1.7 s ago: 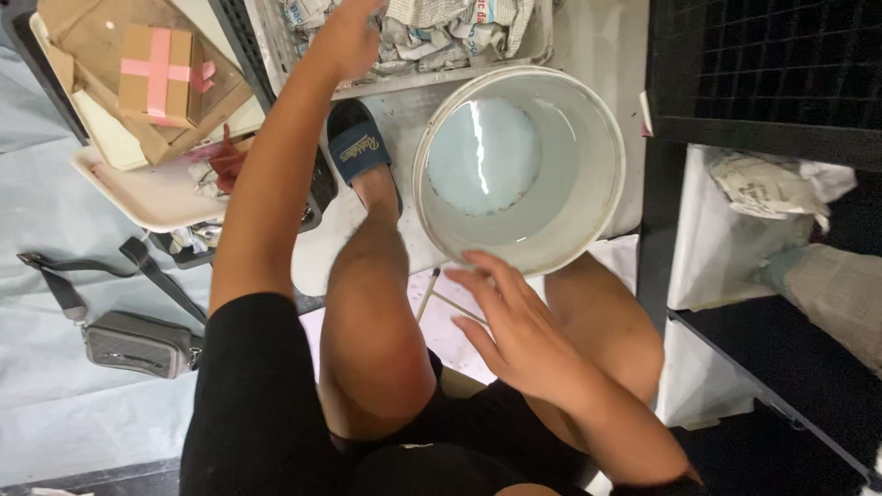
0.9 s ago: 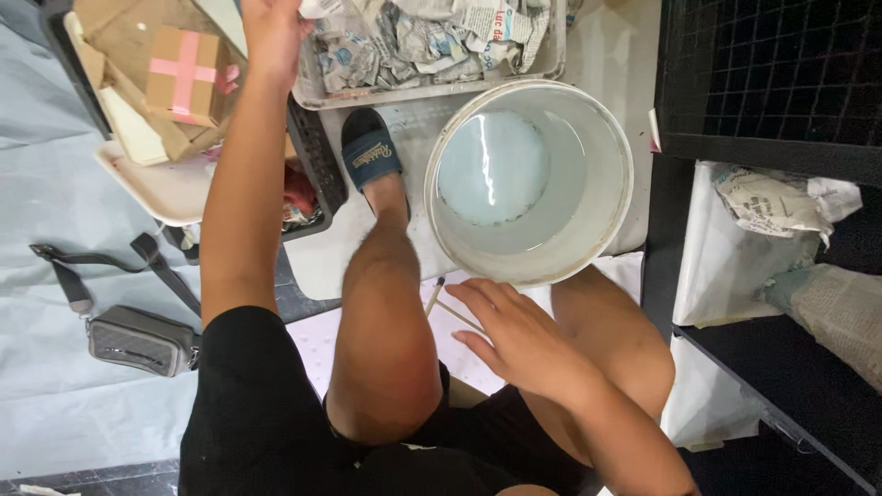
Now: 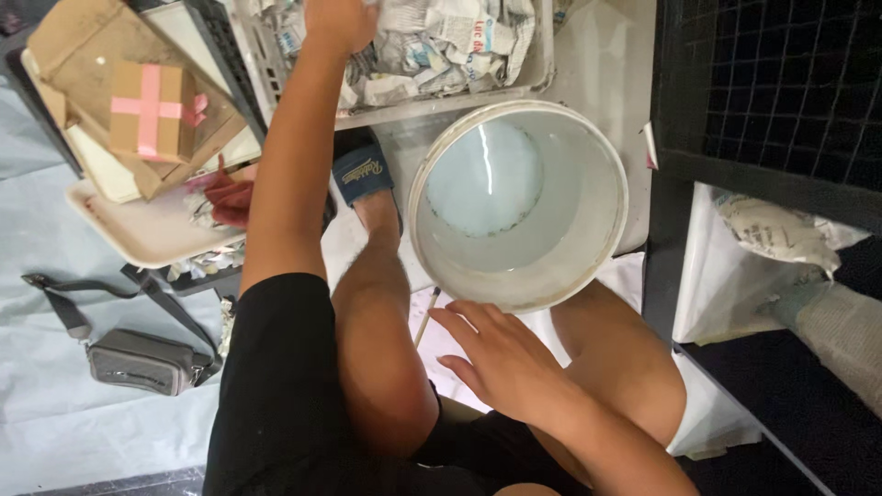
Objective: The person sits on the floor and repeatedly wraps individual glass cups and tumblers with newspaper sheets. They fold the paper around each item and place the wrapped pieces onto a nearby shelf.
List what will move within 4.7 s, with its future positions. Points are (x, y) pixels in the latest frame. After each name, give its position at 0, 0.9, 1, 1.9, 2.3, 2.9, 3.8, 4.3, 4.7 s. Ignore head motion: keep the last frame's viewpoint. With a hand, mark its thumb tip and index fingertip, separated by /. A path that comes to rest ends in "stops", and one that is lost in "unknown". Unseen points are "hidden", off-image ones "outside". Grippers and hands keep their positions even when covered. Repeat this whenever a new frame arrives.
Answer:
large newspaper sheet with blue labels and a dark photo: (361, 148) outside outside outside outside outside outside outside outside
right hand: (444, 360)/(437, 309) outside outside outside outside outside outside outside unknown

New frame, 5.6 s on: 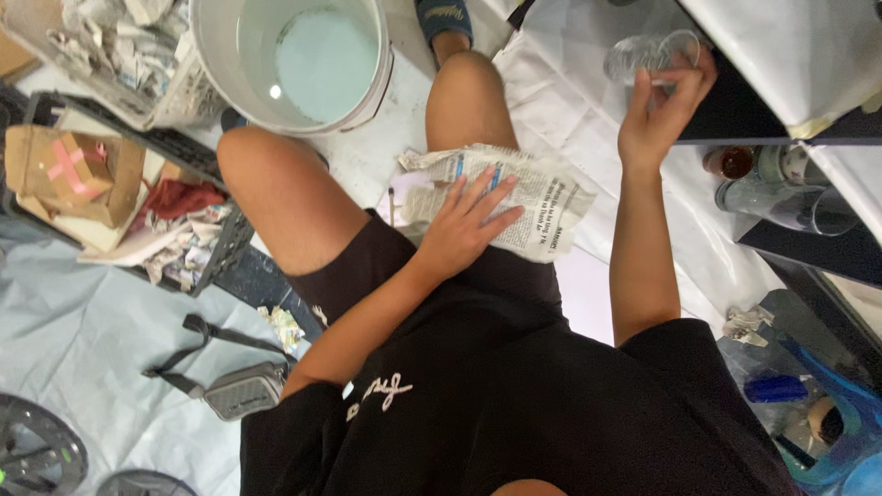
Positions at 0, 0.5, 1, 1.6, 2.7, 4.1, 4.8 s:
large newspaper sheet with blue labels and a dark photo: (499, 201) (507, 242) (491, 237) (482, 227) (472, 206) (472, 201) (464, 183)
clear glass tumbler: (653, 58) (506, 205) (481, 200) (466, 186) (454, 162) stops
left hand: (493, 230)/(519, 213) (490, 277)/(489, 270) (496, 290)/(501, 284) (431, 196)/(436, 184) (434, 174)/(429, 145) (439, 211)/(434, 197) (437, 193)/(443, 137)
right hand: (645, 72)/(661, 77) (558, 201)/(559, 196) (516, 205)/(523, 195) (511, 189)/(516, 182) (510, 139)/(509, 139) (502, 177)/(505, 171) (477, 182)/(468, 149)

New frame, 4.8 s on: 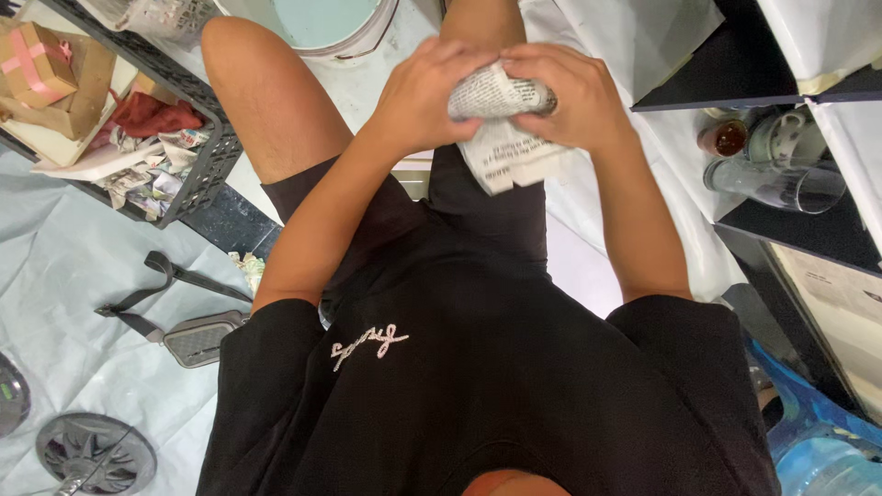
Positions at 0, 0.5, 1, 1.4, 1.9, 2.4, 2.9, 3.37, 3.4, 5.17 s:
large newspaper sheet with blue labels and a dark photo: (504, 113) (504, 122) (504, 112) (513, 111) (497, 124) (491, 145) (479, 140) (401, 118) (388, 114) outside
clear glass tumbler: (499, 94) (504, 117) (501, 101) (505, 106) (497, 124) (491, 145) (479, 140) (401, 118) (388, 114) outside
left hand: (474, 121)/(494, 55) (484, 139)/(500, 79) (484, 123)/(499, 68) (492, 117)/(506, 84) (481, 148)/(498, 96) (473, 175)/(505, 120) (467, 168)/(480, 115) (416, 153)/(380, 93) (405, 150)/(367, 92) outside
right hand: (516, 116)/(516, 75) (524, 130)/(522, 100) (519, 118)/(513, 63) (521, 128)/(528, 86) (520, 157)/(505, 103) (509, 177)/(524, 130) (520, 150)/(521, 140) (462, 129)/(460, 111) (451, 122)/(448, 105) outside

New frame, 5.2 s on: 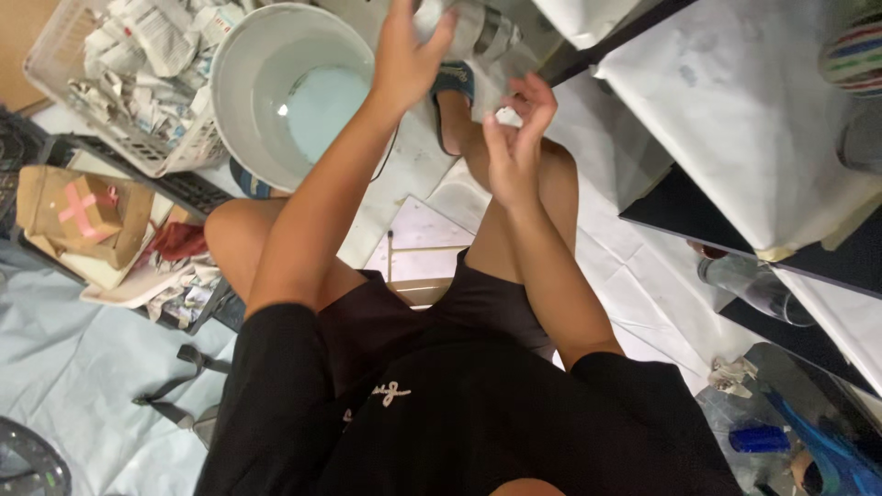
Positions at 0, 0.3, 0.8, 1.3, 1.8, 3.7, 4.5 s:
large newspaper sheet with blue labels and a dark photo: (469, 28) hidden hidden hidden (492, 20) (492, 20) hidden
clear glass tumbler: (469, 28) hidden hidden hidden (492, 20) (492, 20) hidden
left hand: (454, 11)/outside (541, 9)/(537, 1) unknown
right hand: (487, 117)/(530, 78) (496, 112)/(532, 78) (493, 113)/(522, 79) (433, 151)/(452, 112) (283, 263)/(244, 241) (248, 228)/(222, 191) (504, 306)/(500, 281)

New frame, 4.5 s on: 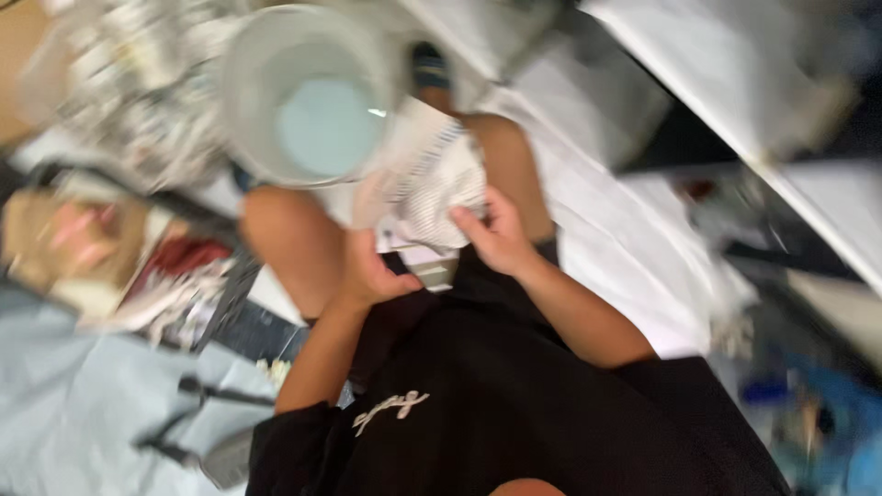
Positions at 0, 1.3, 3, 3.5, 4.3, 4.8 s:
small newspaper piece with a blue headline: (422, 179) (539, 248) (535, 278) (547, 255) (506, 215) (492, 212)
slim clear glass: hidden hidden hidden hidden (516, 173) (490, 169)
left hand: (410, 245)/(388, 189) (520, 218)/(519, 209) (532, 235)/(534, 230) (543, 215)/(544, 208) (489, 187)/(489, 179) (464, 168)/(467, 173)
right hand: (455, 211)/(449, 193) (576, 230)/(585, 205) unknown

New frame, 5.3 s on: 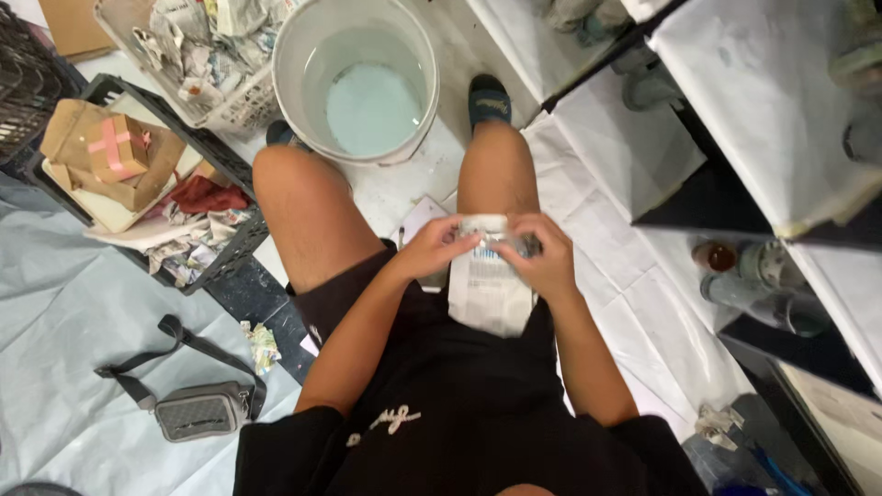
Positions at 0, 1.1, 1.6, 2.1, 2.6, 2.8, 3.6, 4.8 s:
slim clear glass: (491, 240) (498, 227) (501, 224) (501, 225) (510, 248) (506, 246) stops
left hand: (476, 239)/(483, 233) (473, 246)/(470, 212) (477, 243)/(475, 208) (477, 238)/(479, 212) (482, 261)/(484, 231) (484, 255)/(483, 233) (484, 253)/(469, 245) (480, 254)/(500, 240)
right hand: (493, 246)/(514, 232) (518, 231)/(545, 200) (521, 232)/(540, 202) (535, 223)/(535, 217) (525, 253)/(544, 235) (525, 258)/(540, 244) (525, 258)/(534, 257) (521, 268)/(518, 259)

